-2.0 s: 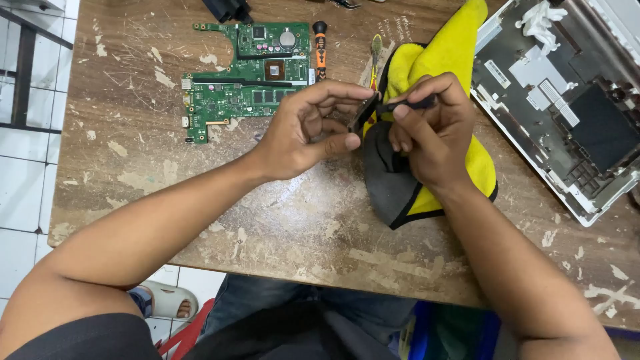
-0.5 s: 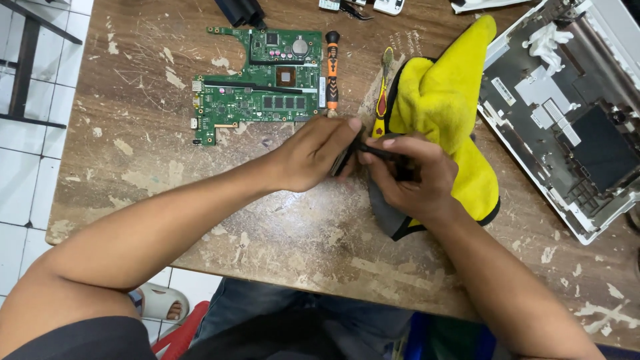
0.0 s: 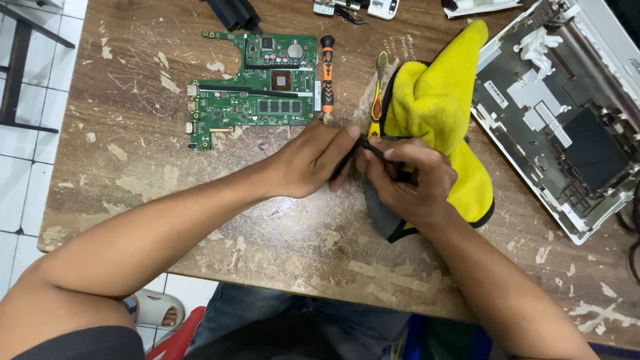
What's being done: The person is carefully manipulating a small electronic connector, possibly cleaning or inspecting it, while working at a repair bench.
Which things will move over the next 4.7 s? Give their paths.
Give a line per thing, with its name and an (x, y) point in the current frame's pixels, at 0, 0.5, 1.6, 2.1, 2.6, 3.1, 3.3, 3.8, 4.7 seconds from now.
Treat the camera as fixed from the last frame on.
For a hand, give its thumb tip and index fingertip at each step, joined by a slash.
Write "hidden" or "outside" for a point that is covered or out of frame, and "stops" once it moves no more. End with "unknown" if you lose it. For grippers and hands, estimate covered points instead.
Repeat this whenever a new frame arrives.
small flat silver and black metal component: (346, 157) (344, 159) (345, 157) (345, 159) (347, 158) (344, 160) (347, 151) (358, 130) (359, 142)
small black handheld tool: (386, 158) (381, 166) (382, 162) (385, 158) (392, 146) (396, 139) (405, 135) (413, 131) (415, 130)
left hand: (362, 125)/(342, 184) (361, 124)/(341, 186) (359, 123)/(359, 170) (359, 122)/(359, 168) (361, 121)/(361, 169) (358, 123)/(362, 169) (350, 113)/(371, 153) (360, 128)/(373, 145) (374, 145)/(380, 145)
right hand: (365, 149)/(388, 151) (355, 158)/(379, 151) (360, 160)/(383, 150) (362, 153)/(388, 147) (376, 144)/(401, 141) (384, 136)/(410, 139) (391, 132)/(416, 133) (403, 129)/(432, 121) (414, 133)/(436, 121)

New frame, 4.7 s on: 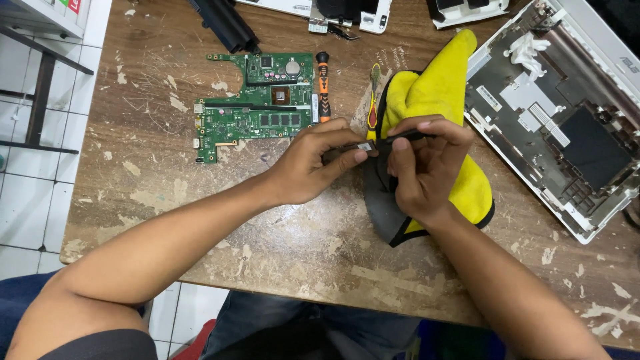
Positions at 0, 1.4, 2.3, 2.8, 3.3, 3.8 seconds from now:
right hand: (405, 139)/(425, 126) (396, 139)/(410, 130) (392, 138)/(413, 130) (389, 137)/(410, 128) (389, 140)/(411, 136) (392, 136)/(416, 133)

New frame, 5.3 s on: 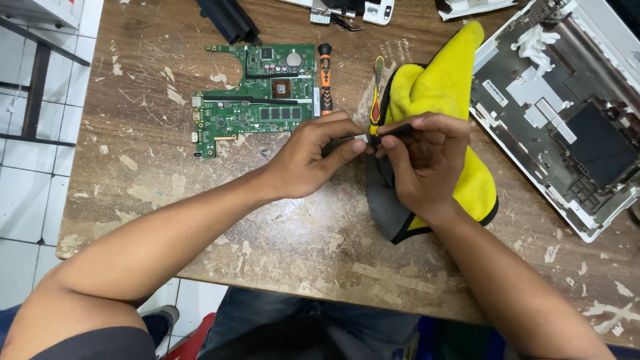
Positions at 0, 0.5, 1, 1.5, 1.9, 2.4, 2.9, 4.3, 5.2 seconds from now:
small flat silver and black metal component: (348, 141) (355, 132) (359, 130) (351, 116) (356, 141) (355, 138) (357, 123) (369, 132) (364, 135)
small black handheld tool: (399, 131) (411, 118) (397, 132) (387, 144) (411, 117) (398, 131) (392, 131) (406, 121) (397, 128)
left hand: (365, 142)/(368, 151) (359, 142)/(370, 109) (354, 135)/(362, 108) (347, 124)/(347, 92) (349, 138)/(357, 134) (344, 133)/(363, 123) (354, 139)/(358, 85) (366, 169)/(369, 120) (367, 174)/(368, 105)
right hand: (390, 136)/(415, 124) (402, 123)/(439, 103) (380, 133)/(400, 126) (369, 141)/(378, 138) (408, 118)/(434, 102) (385, 134)/(415, 114) (373, 134)/(391, 122) (395, 119)/(409, 116) (389, 129)/(405, 123)

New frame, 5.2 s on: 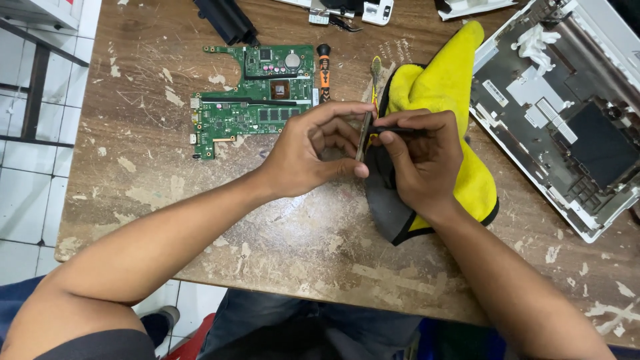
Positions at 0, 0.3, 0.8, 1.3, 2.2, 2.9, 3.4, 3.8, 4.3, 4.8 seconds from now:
small black handheld tool: (397, 130) (399, 132) (399, 135) (396, 137) (394, 143) (402, 133) (395, 142) (398, 137) (400, 133) (393, 143)
left hand: (367, 176)/(367, 107) (365, 176)/(367, 107) (362, 173)/(368, 110) (362, 175)/(366, 112) (364, 181)/(366, 114) (367, 190)/(372, 120) (366, 183)/(366, 113) (366, 187)/(369, 118) (365, 189)/(370, 122) (365, 182)/(365, 117)
right hand: (388, 131)/(405, 125) (387, 132)/(404, 129) (385, 134)/(400, 131) (384, 135)/(398, 133) (378, 143)/(397, 139) (386, 132)/(404, 128) (375, 144)/(396, 138) (381, 137)/(400, 135) (385, 132)/(401, 127) (375, 145)/(395, 137)

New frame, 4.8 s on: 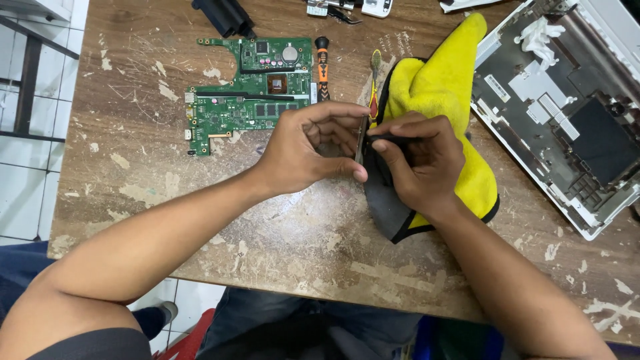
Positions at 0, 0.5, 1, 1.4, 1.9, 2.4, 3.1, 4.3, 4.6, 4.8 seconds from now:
small black handheld tool: (394, 139) (397, 133) (401, 128) (395, 136) (395, 137) (409, 122) (398, 135) (400, 132) (409, 123) (409, 120)
right hand: (375, 141)/(395, 133) (380, 134)/(400, 129) (386, 126)/(404, 120) (377, 136)/(397, 128) (376, 138)/(396, 130) (402, 121)/(414, 114) (378, 136)/(398, 130) (380, 131)/(400, 127) (394, 122)/(412, 115) (398, 117)/(417, 112)

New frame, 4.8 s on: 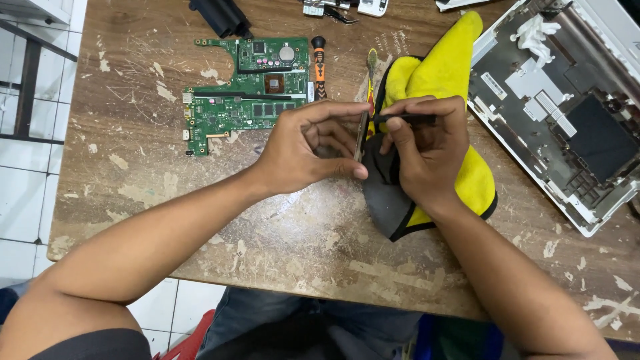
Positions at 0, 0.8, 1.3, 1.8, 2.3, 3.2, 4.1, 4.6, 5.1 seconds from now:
small black handheld tool: (405, 119) (396, 128) (404, 118) (395, 126) stops
left hand: (366, 178)/(366, 109) (366, 177)/(364, 107) (365, 175)/(363, 105) (364, 175)/(362, 109) (362, 168)/(359, 103) (360, 166)/(362, 107) (358, 164)/(359, 106) (364, 172)/(364, 108) (365, 182)/(364, 110)
right hand: (394, 116)/(413, 110) (378, 131)/(398, 124) (393, 115)/(408, 111) (378, 127)/(397, 121) (380, 129)/(397, 120) (384, 121)/(401, 117) (380, 125)/(395, 125) (378, 126)/(393, 124) (381, 124)/(397, 121)

